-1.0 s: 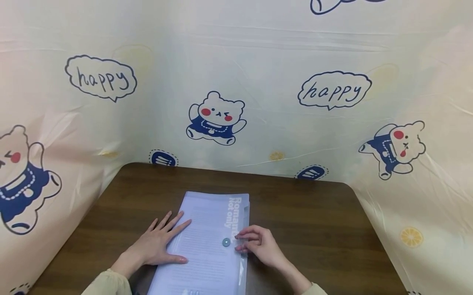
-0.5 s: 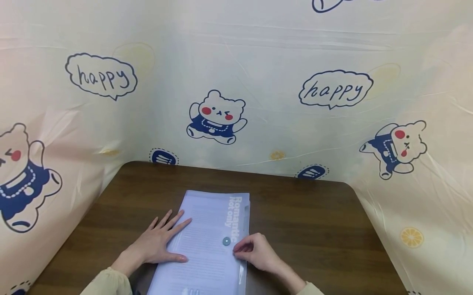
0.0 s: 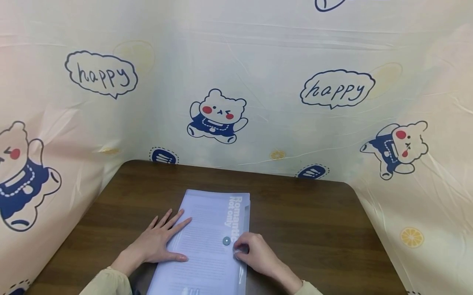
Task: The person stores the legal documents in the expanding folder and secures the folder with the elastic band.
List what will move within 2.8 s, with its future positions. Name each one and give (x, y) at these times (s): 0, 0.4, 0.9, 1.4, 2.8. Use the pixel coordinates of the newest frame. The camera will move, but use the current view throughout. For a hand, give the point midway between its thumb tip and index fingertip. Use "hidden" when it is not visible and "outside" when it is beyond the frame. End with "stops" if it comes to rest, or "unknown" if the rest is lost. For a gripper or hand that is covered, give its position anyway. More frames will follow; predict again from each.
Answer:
folder's thin elastic band: (236, 251) (231, 242) (227, 236) (223, 240) hidden
right hand: (227, 253) (223, 245) (221, 241) (217, 245) unknown

